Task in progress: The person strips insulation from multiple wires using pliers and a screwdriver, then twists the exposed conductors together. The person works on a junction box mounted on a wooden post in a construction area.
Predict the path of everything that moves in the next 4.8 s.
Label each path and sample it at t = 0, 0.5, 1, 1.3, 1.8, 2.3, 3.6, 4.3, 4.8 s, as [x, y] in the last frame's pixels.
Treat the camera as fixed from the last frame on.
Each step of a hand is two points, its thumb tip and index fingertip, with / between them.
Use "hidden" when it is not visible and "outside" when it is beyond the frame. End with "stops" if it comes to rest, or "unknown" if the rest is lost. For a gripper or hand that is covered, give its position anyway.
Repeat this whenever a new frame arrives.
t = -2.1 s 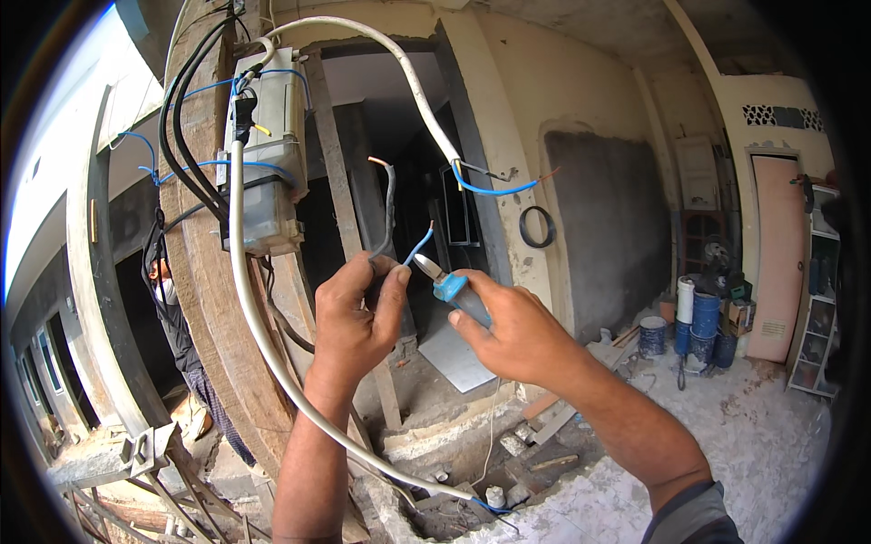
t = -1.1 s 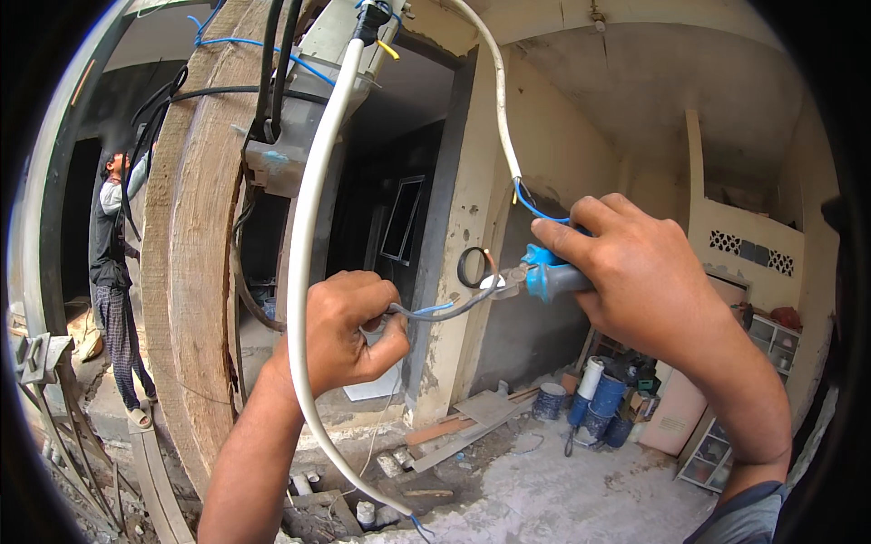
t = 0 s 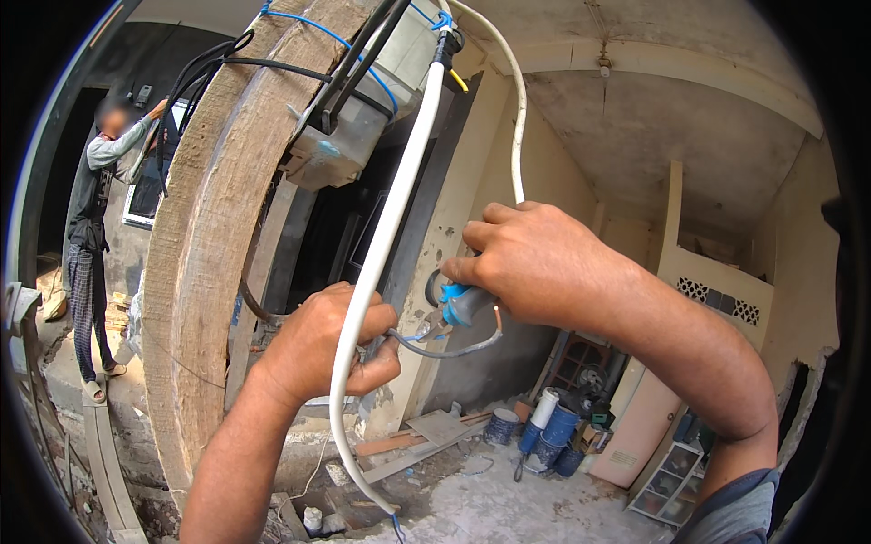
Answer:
blue-handled cutting pliers: [457, 306] [467, 313] [460, 360] [441, 368] [436, 339] [429, 325] [412, 317] [432, 323] [420, 328]
short cable with gray and blue wires: [386, 335] [374, 332] [366, 318] [372, 303] [381, 295] [387, 289] [383, 287] [372, 281] [378, 280]
left hand: [381, 348]/[376, 336] [374, 350]/[369, 333] [368, 341]/[368, 324] [381, 317]/[379, 309] [389, 309]/[388, 304] [395, 303]/[393, 296] [420, 336]/[366, 313] [414, 317]/[372, 297] [366, 286]/[367, 283]
right hand: [494, 283]/[458, 264] [501, 338]/[507, 310] [461, 388]/[464, 402] [441, 383]/[420, 396] [425, 362]/[443, 311] [416, 341]/[431, 340] [398, 335]/[404, 326] [407, 332]/[398, 339] [413, 358]/[414, 357]

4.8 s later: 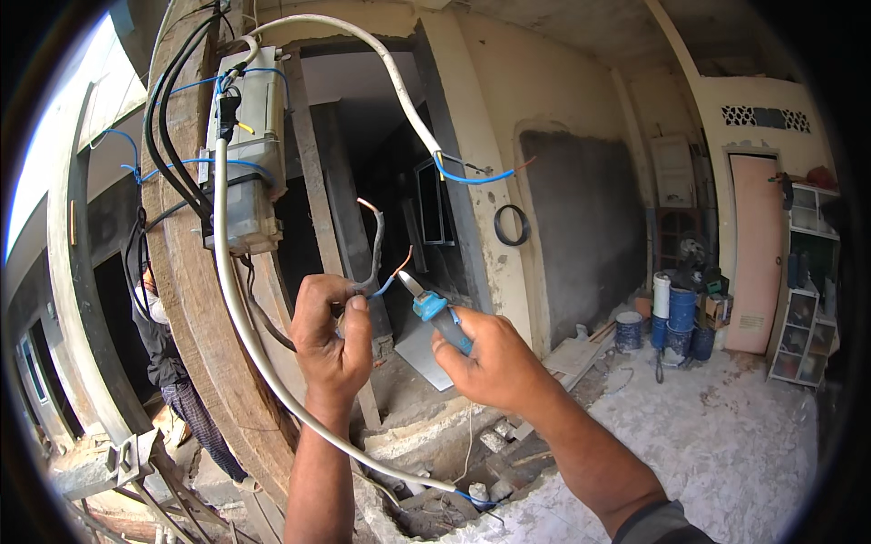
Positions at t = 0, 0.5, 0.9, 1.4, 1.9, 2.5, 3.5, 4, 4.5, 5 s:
blue-handled cutting pliers: [431, 307] [435, 325] [472, 326] [462, 227] [453, 244] [451, 224] [462, 253] [466, 246] [466, 252] [458, 250]
short cable with gray and blue wires: [362, 290] [345, 287] [366, 290] [374, 308] [370, 305] [372, 278] [392, 269] [404, 250] [411, 253] [398, 253]
left hand: [354, 301]/[353, 298] [346, 298]/[348, 294] [358, 303]/[360, 298] [364, 325]/[367, 310] [372, 310]/[373, 304] [376, 280]/[376, 286] [392, 280]/[387, 265] [409, 263]/[402, 256] [412, 263]/[412, 264] [408, 263]/[401, 272]
right hand: [434, 340]/[442, 336] [422, 340]/[420, 354] [463, 349]/[456, 345] [464, 277]/[482, 262] [448, 292]/[462, 284] [445, 254]/[469, 243] [468, 293]/[496, 283] [468, 279]/[489, 265] [471, 278]/[475, 254] [475, 282]/[484, 267]

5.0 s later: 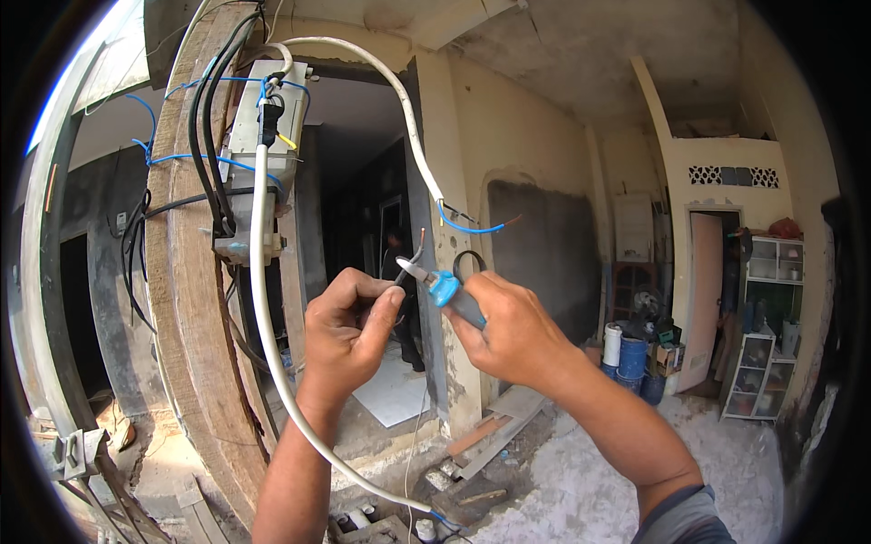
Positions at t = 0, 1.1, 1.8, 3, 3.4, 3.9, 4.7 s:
blue-handled cutting pliers: [444, 288] [443, 292] [441, 298] [447, 305] [461, 286] [584, 411] [571, 540]
short cable with gray and blue wires: [393, 284] [395, 289] [389, 304] [389, 309] [391, 316] [343, 316] [343, 316]
left hand: [401, 295]/[394, 303] [430, 309]/[404, 292] [442, 320]/[390, 321] [446, 318]/[383, 330] [445, 317]/[383, 331] [388, 332]/[341, 276] outside
right hand: [457, 318]/[466, 306] [443, 322]/[468, 318] [436, 326]/[456, 328] [434, 328]/[444, 332] [436, 304]/[438, 325] [568, 424]/[562, 428] outside

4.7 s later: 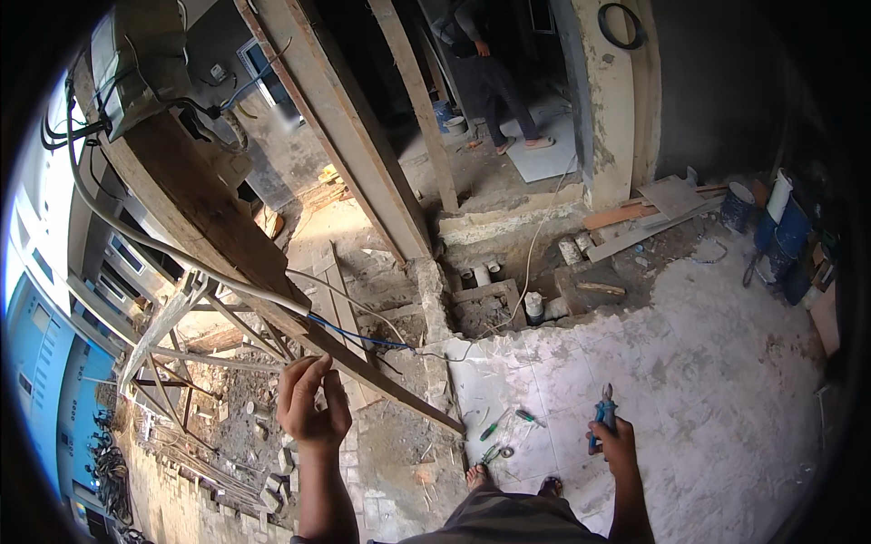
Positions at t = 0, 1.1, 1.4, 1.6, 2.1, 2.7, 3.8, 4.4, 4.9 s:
blue-handled cutting pliers: [604, 413] [443, 324] [426, 318] [424, 320] [418, 310] [415, 318] [405, 298] [402, 317] [399, 327]
long white cable: [157, 245] [129, 242] [138, 250] [136, 255] [118, 227] [121, 243] [125, 226] [119, 237] [120, 243]
left hand: [327, 370]/[327, 358] [362, 305]/[357, 303] [371, 316]/[364, 314] [369, 323]/[363, 320] [359, 329]/[357, 322] [377, 332]/[356, 320] [394, 321]/[340, 334] [390, 341]/[338, 333] [386, 347]/[332, 342]
right hand: [592, 423]/[591, 424] [438, 358]/[456, 354] [418, 350]/[443, 349] [414, 344]/[444, 350] [402, 324]/[416, 316] [408, 339]/[434, 336] [399, 322]/[420, 323] [398, 340]/[423, 341] [390, 350]/[418, 351]

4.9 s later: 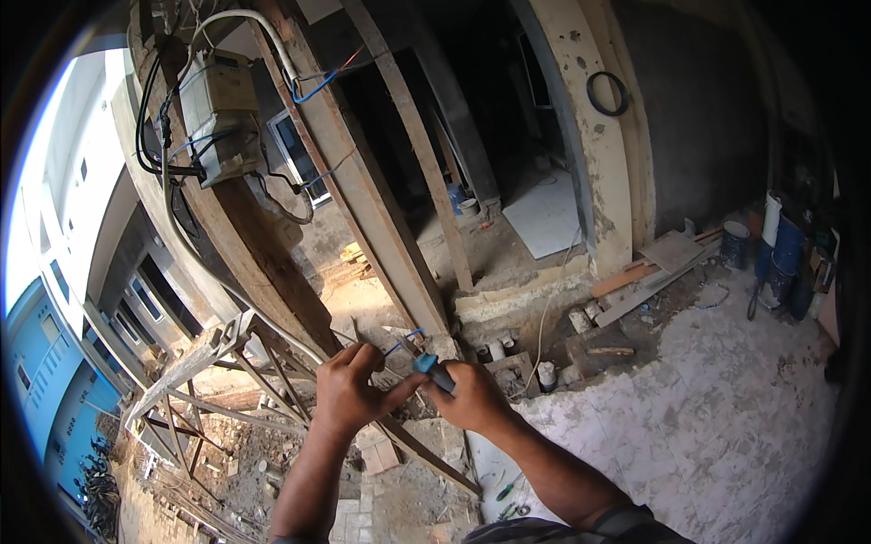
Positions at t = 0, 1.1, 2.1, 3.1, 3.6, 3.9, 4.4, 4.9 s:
blue-handled cutting pliers: [427, 364] [415, 338] [401, 350] [498, 382] [484, 425] [481, 429] [433, 386] [437, 382]
long white cable: [208, 269] [209, 265] [208, 273] [204, 280] [241, 256] [221, 273] [203, 266] [199, 266]
left hand: [417, 376]/[377, 369] [408, 352]/[366, 358] [396, 367]/[358, 369] [335, 405]/[341, 382] [387, 404]/[413, 375] [380, 382]/[387, 369] [410, 360]/[404, 359] [403, 370]/[403, 365]
right hand: [420, 382]/[441, 384] [403, 358]/[420, 363] [392, 368]/[393, 359] [484, 390]/[482, 399] [473, 434]/[478, 443] [467, 441]/[477, 451] [422, 403]/[435, 404] [424, 397]/[432, 392]

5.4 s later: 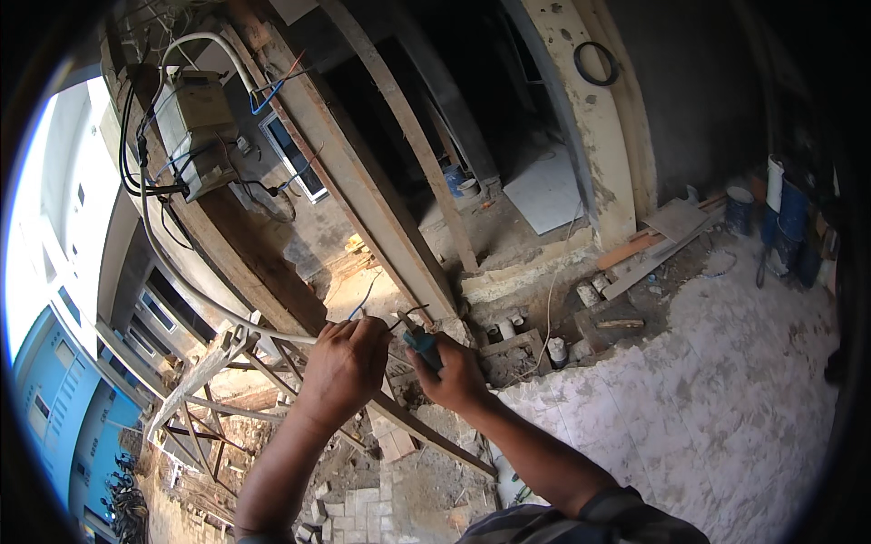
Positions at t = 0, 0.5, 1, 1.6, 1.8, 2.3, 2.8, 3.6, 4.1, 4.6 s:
blue-handled cutting pliers: [421, 340] [429, 357] [417, 344] [415, 335] [418, 334] [494, 360] [592, 485] [577, 472] stops
long white cable: [181, 277] [192, 276] [197, 281] [205, 288] [201, 290] [246, 296] hidden hidden hidden hidden
green-handled pliers: [521, 495] [521, 495] [521, 495] [521, 495] [521, 495] [521, 495] [521, 495] [521, 495] [515, 505] [548, 489]
left hand: [383, 345]/[383, 338] [407, 356]/[395, 342] [411, 352]/[380, 345] [409, 346]/[373, 348] [413, 343]/[370, 349] [403, 353]/[372, 307] [345, 447]/[344, 439] outside outside outside
right hand: [410, 353]/[417, 344] [421, 368]/[439, 371] [408, 359]/[428, 363] [405, 354]/[407, 359] [407, 351]/[408, 356] [480, 366]/[479, 373] [576, 491]/[583, 498] [552, 503]/[554, 495] [518, 505]/[519, 504] [549, 505]/[554, 504]

